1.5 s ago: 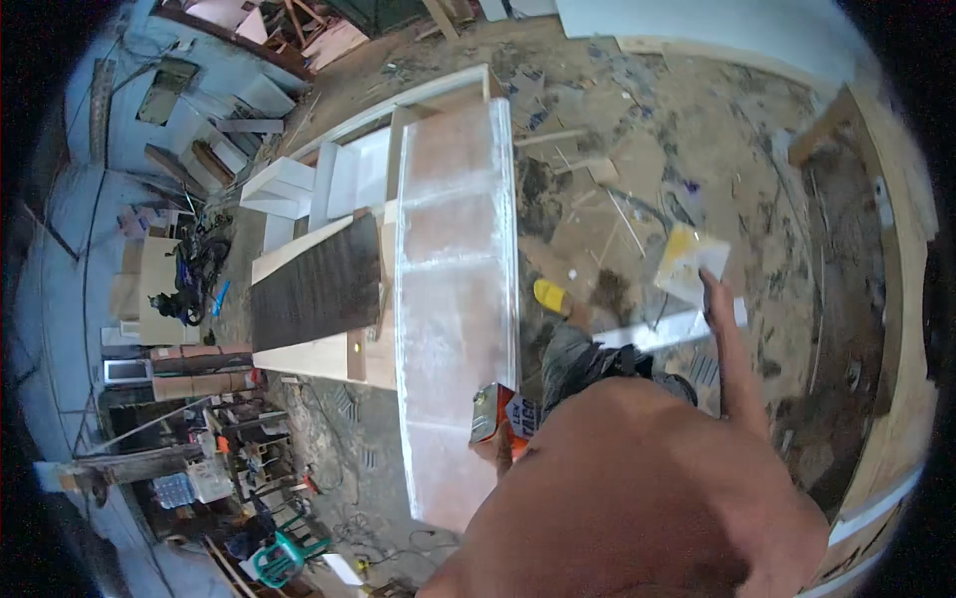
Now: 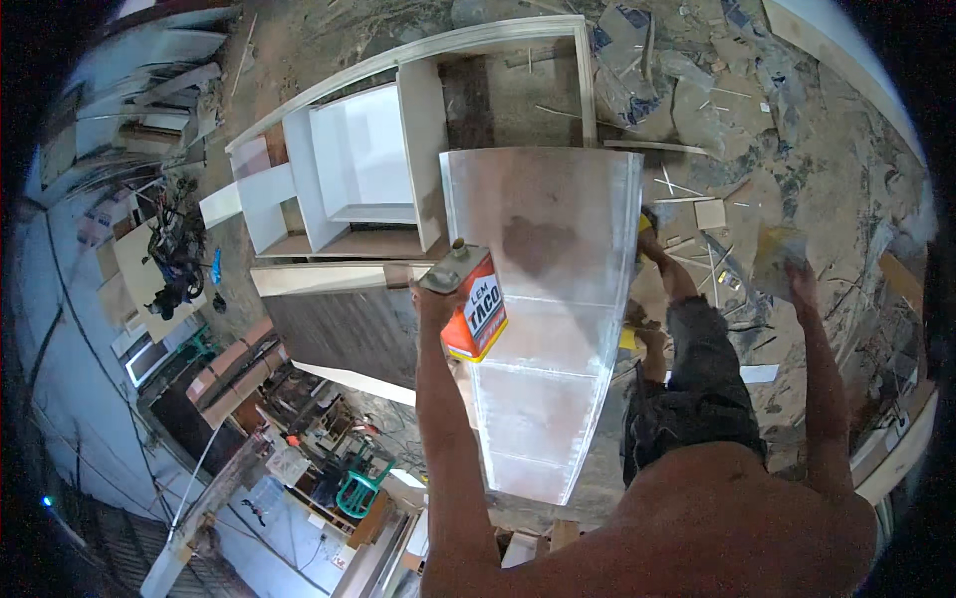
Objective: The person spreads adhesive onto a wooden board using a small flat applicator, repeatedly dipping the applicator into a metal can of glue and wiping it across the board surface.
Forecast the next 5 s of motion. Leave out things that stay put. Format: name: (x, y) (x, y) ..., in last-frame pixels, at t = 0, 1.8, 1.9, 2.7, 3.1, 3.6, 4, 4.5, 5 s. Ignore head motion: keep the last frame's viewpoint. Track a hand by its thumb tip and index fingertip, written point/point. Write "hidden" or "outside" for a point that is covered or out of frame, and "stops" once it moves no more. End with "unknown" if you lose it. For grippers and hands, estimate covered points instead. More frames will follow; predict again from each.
red metal glue can: (466, 302) (509, 443) (511, 444) (529, 434) stops
flat white square glue spreader: (778, 260) (510, 350) (510, 341) (485, 182) (478, 167) (479, 168) (478, 172) (468, 168) (577, 192)
left hand: (461, 295)/(432, 288) (524, 449)/(502, 457) (526, 450)/(506, 460) (668, 363)/(643, 376) (681, 353)/(670, 357) (684, 354)/(677, 354) (684, 356)/(680, 357) (678, 351)/(675, 350) (680, 347)/(677, 347)
right hand: (788, 262)/(790, 255) (522, 347)/(515, 350) (522, 335)/(513, 338) (509, 183)/(488, 187) (503, 165)/(480, 173) (500, 167)/(479, 174) (497, 172)/(476, 178) (491, 168)/(470, 174) (593, 202)/(576, 203)

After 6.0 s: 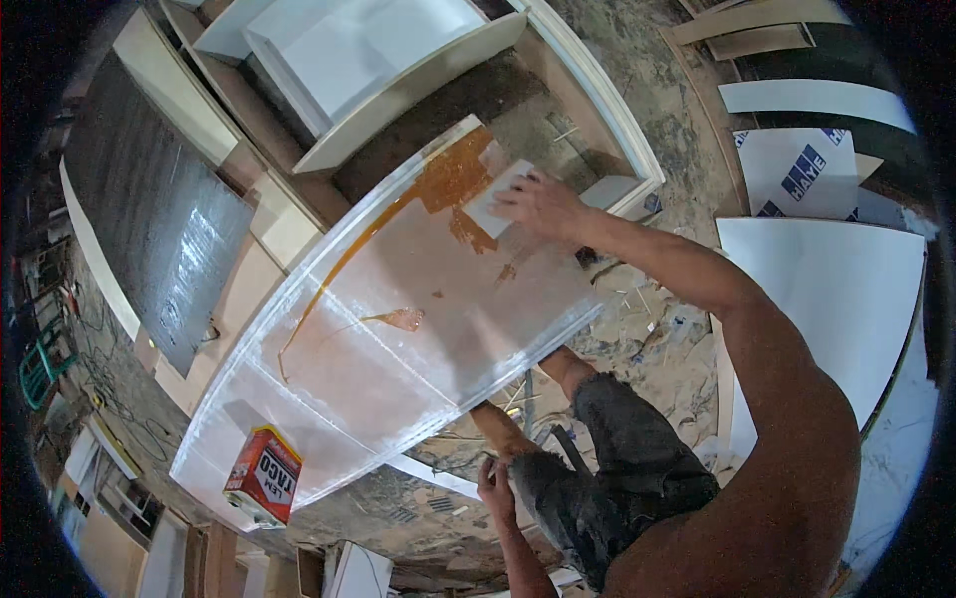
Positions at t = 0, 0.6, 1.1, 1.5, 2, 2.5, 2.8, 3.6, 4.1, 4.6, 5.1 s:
flat white square glue spreader: (499, 199) (495, 193) (599, 325) (543, 302) (415, 226) (421, 186) (417, 187) (453, 232) (401, 220) (542, 326) (555, 366)
left hand: (499, 464)/(489, 459) (509, 471)/(503, 462) (493, 491)/(484, 482) (480, 501)/(474, 494) (512, 487)/(505, 480) (504, 480)/(497, 472) (504, 480)/(496, 473) (508, 484)/(504, 476) (516, 480)/(509, 471) (494, 500)/(486, 490) (473, 524)/(470, 517)
right hand: (517, 209)/(487, 202) (521, 210)/(493, 203) (621, 335)/(605, 329) (573, 316)/(551, 298) (425, 250)/(400, 230) (430, 222)/(409, 201) (428, 226)/(404, 203) (477, 250)/(456, 230) (429, 218)/(415, 209) (560, 345)/(539, 334) (573, 368)/(561, 354)

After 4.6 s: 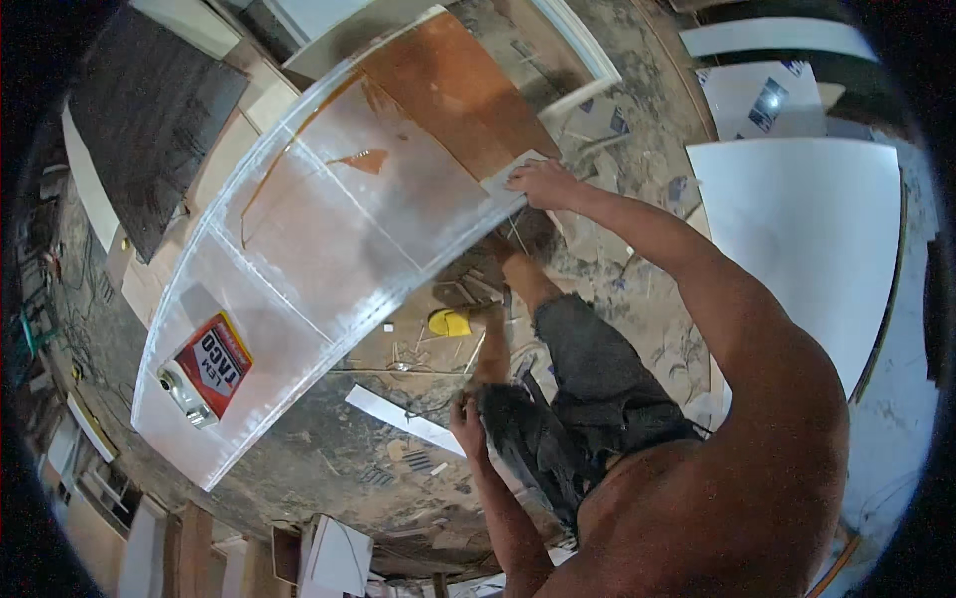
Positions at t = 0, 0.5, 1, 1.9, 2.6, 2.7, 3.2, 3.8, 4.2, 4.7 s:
flat white square glue spreader: (512, 179) (526, 206) (364, 80) (355, 108) (345, 59) (343, 37) (382, 76) (359, 68) (360, 75) (439, 148)
left hand: (470, 402)/(461, 395) (447, 448)/(444, 443) (416, 392)/(412, 385) (417, 386)/(412, 381) (422, 386)/(420, 380) (423, 389)/(420, 383) (426, 391)/(425, 387) stops
right hand: (532, 198)/(510, 189) (546, 205)/(532, 193) (388, 102)/(358, 89) (375, 139)/(347, 128) (374, 65)/(365, 63) (362, 41)/(359, 40) (385, 96)/(366, 95) (375, 84)/(351, 80) (371, 90)/(347, 88) (461, 171)/(434, 155)

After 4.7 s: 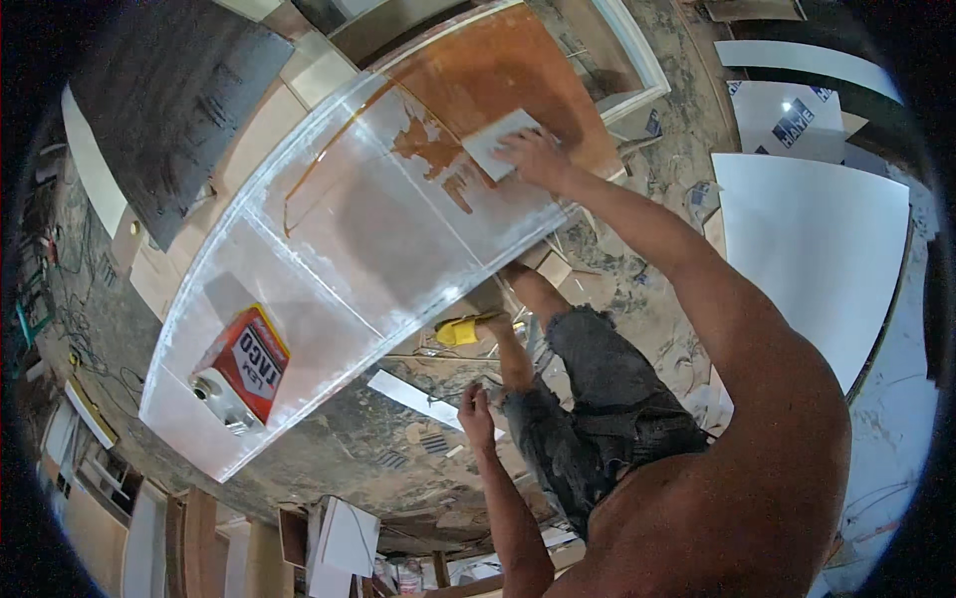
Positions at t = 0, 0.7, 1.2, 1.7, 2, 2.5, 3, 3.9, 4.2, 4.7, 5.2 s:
flat white square glue spreader: (503, 144) (475, 160) (360, 120) (372, 102) (376, 107) (376, 96) (377, 85) (395, 91) (452, 159) (563, 286) (357, 133)
left hand: (481, 388)/(476, 380) (454, 428)/(446, 419) (485, 387)/(478, 378) (472, 390)/(467, 381) (474, 385)/(467, 378) (475, 388)/(469, 381) (474, 408)/(469, 401) (482, 397)/(478, 390) (473, 402)/(467, 393) (463, 445)/(461, 437) (417, 436)/(414, 426)
right hand: (523, 170)/(498, 150) (501, 186)/(478, 162) (379, 135)/(349, 129) (384, 132)/(351, 112) (380, 127)/(356, 115) (379, 115)/(358, 106) (386, 101)/(358, 95) (395, 121)/(373, 108) (463, 180)/(438, 173) (573, 298)/(552, 288) (377, 155)/(345, 144)

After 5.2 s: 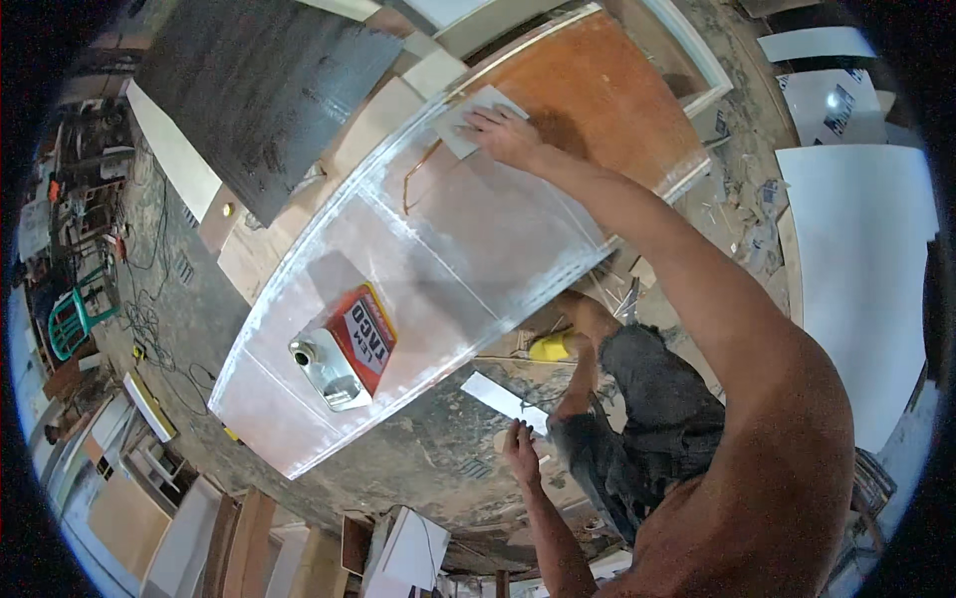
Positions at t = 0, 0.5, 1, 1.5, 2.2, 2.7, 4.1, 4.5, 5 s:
flat white square glue spreader: (474, 121) (450, 115) (450, 119) (453, 130) (447, 121) (437, 122) (479, 137) (604, 244) (485, 196)
left hand: (524, 426)/(519, 418) (532, 430)/(530, 425) (517, 417)/(514, 411) (515, 417)/(511, 411) (521, 416)/(518, 410) (519, 419)/(516, 412) (541, 405)/(538, 398) (531, 437)/(529, 429) (509, 462)/(507, 455)
right hand: (493, 142)/(462, 130) (458, 150)/(436, 133) (455, 143)/(433, 127) (460, 152)/(437, 137) (454, 142)/(434, 129) (444, 148)/(423, 131) (518, 138)/(498, 134) (622, 256)/(600, 249) (523, 211)/(492, 193)

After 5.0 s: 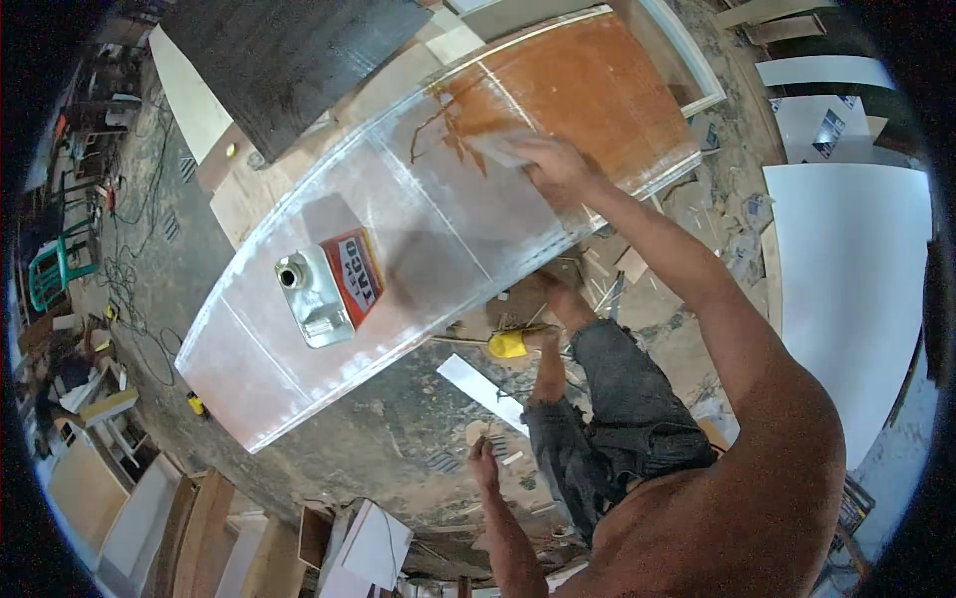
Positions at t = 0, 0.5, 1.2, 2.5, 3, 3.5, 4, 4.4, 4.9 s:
flat white square glue spreader: (499, 147) (430, 118) (452, 169) (509, 211) (584, 278) (395, 137) (369, 149) (387, 138) (399, 147)
left hand: (489, 439)/(486, 434) (523, 380)/(518, 376) (509, 373)/(505, 369) (508, 421)/(506, 413) (484, 468)/(483, 463) (471, 434)/(469, 427) (471, 432)/(470, 428) (468, 424)/(467, 418) (457, 422)/(457, 417)
right hand: (533, 165)/(507, 143) (434, 147)/(415, 131) (464, 205)/(443, 191) (545, 221)/(530, 207) (602, 283)/(593, 269) (432, 145)/(404, 132) (386, 166)/(365, 157) (400, 161)/(379, 148) (412, 170)/(385, 150)

